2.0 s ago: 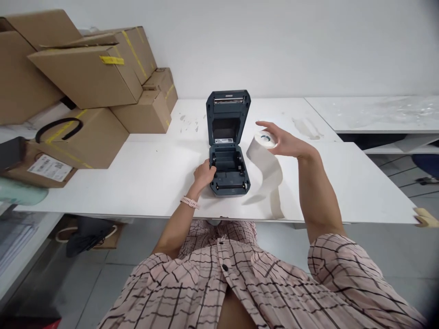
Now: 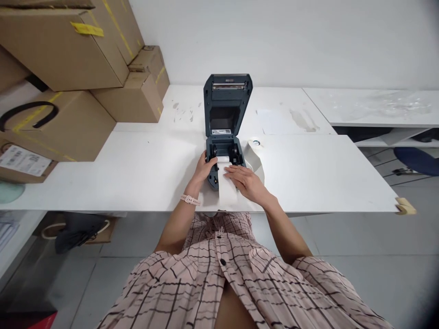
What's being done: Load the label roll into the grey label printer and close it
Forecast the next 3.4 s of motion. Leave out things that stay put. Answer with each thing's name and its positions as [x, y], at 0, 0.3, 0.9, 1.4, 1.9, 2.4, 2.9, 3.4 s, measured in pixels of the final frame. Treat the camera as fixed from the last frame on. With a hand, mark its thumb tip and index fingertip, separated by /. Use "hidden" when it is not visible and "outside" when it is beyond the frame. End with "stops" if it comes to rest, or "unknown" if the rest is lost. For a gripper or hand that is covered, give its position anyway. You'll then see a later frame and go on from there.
grey label printer: [224, 144] [224, 144] [224, 144] [228, 150] [226, 159] [226, 158] [227, 159] [230, 155]
left hand: [217, 158]/[213, 150] [218, 157]/[212, 149] [226, 179]/[211, 165] [211, 177]/[200, 165] [220, 166]/[210, 154] [232, 195]/[226, 204] [219, 194]/[216, 204] [209, 170]/[203, 152]
right hand: [232, 179]/[221, 176] [233, 181]/[222, 178] [249, 151]/[243, 138] [256, 119]/[240, 117] [235, 169]/[250, 150] [237, 166]/[248, 150] [229, 174]/[228, 162] [257, 169]/[259, 150]

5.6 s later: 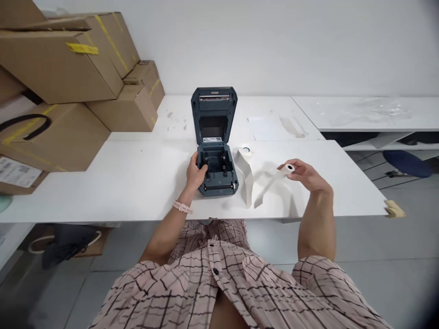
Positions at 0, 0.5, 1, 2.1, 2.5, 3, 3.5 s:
large white label roll: [245, 155] [245, 155] [249, 139] [215, 161] stops
small white paper roll: [287, 170] [269, 166] stops
left hand: [206, 165]/[198, 151] [204, 166]/[196, 150] [204, 166]/[195, 149] [204, 166]/[197, 151] [204, 165]/[197, 151] [210, 167]/[197, 154] [213, 180]/[198, 163]
right hand: [286, 175]/[285, 167] [269, 158]/[266, 145] [247, 144]/[243, 130] [212, 191]/[209, 176] [212, 194]/[208, 177] [212, 207]/[206, 178] [232, 98]/[229, 92]

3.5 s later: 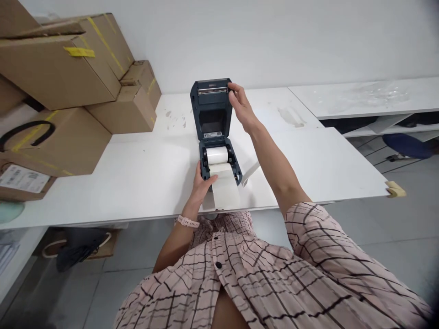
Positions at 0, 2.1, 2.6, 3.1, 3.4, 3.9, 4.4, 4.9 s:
grey label printer: [216, 141] [219, 159] [219, 157] [221, 158] [221, 157] [217, 143] stops
left hand: [218, 173]/[201, 158] [226, 190]/[224, 195] [197, 182]/[200, 183] [204, 180]/[200, 169] [196, 176]/[199, 163] [209, 163]/[203, 151] stops
right hand: [232, 90]/[227, 85] [233, 169]/[225, 165] [220, 176]/[223, 171] [226, 179]/[229, 165] [237, 173]/[237, 154] [223, 86]/[231, 65] [212, 144]/[204, 127] [227, 162]/[211, 134]

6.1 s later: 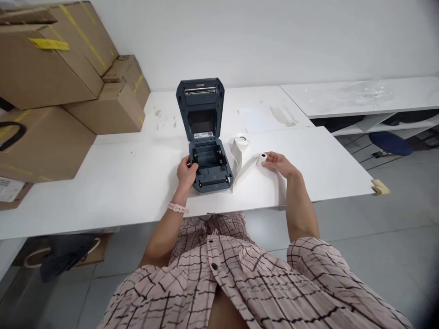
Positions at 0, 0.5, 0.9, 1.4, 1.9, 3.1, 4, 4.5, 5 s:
grey label printer: [206, 145] [206, 145] [206, 145] [206, 145] [206, 145] [207, 145] [207, 163] stops
small white paper roll: [262, 159] [210, 159] [207, 164] [208, 164] [209, 164] [209, 164] hidden hidden hidden
left hand: [196, 165]/[193, 156] [197, 165]/[195, 156] [199, 164]/[193, 156] [201, 163]/[193, 156] [202, 163]/[194, 156] [202, 162]/[193, 156] [202, 169]/[191, 160] [201, 190]/[199, 190] [216, 204]/[213, 214]
right hand: [265, 164]/[264, 157] [214, 162]/[207, 158] [211, 166]/[202, 164] [213, 181]/[206, 182] [214, 185]/[205, 183] [225, 79]/[216, 76] [219, 171]/[211, 161] [220, 171]/[211, 163] [217, 174]/[209, 169]

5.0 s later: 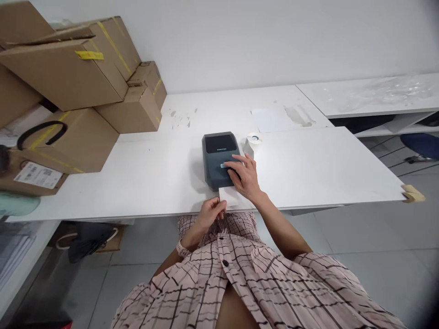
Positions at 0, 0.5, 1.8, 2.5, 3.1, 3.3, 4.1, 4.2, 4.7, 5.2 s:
grey label printer: [222, 160] [224, 157] [219, 141] stops
large white label roll: [252, 143] [252, 143] [252, 143] [252, 143] [252, 143] [252, 143] [221, 150] [219, 153] stops
small white paper roll: hidden hidden [221, 160] [278, 168] [273, 157] stops
left hand: [228, 199]/[224, 209] [207, 174]/[202, 161] [209, 160]/[200, 145] stops
right hand: [230, 170]/[222, 164] [242, 167]/[241, 151] [219, 158]/[217, 162] [279, 176]/[269, 166] [277, 159]/[277, 144] [270, 148]/[270, 131] [225, 159]/[218, 143] [222, 163]/[214, 149] [217, 165]/[211, 153] [215, 191]/[211, 173]

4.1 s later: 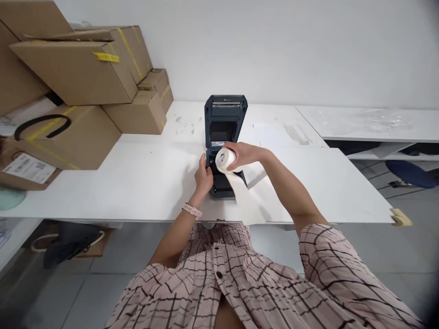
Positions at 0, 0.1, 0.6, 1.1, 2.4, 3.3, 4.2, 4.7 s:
grey label printer: [224, 149] [224, 149] [224, 149] [224, 149] [224, 151] [226, 168] [228, 176] [227, 172]
left hand: [210, 168]/[205, 153] [209, 168]/[204, 153] [209, 169]/[205, 153] [210, 167]/[207, 154] [219, 181]/[207, 170] [218, 179]/[206, 167] [230, 208]/[225, 217] [215, 189]/[205, 176]
right hand: [229, 169]/[223, 153] [225, 172]/[218, 158] [220, 174]/[215, 161] [217, 200]/[214, 182] [250, 93]/[238, 95] [243, 177]/[236, 172] [224, 188]/[224, 179] [245, 187]/[248, 174]

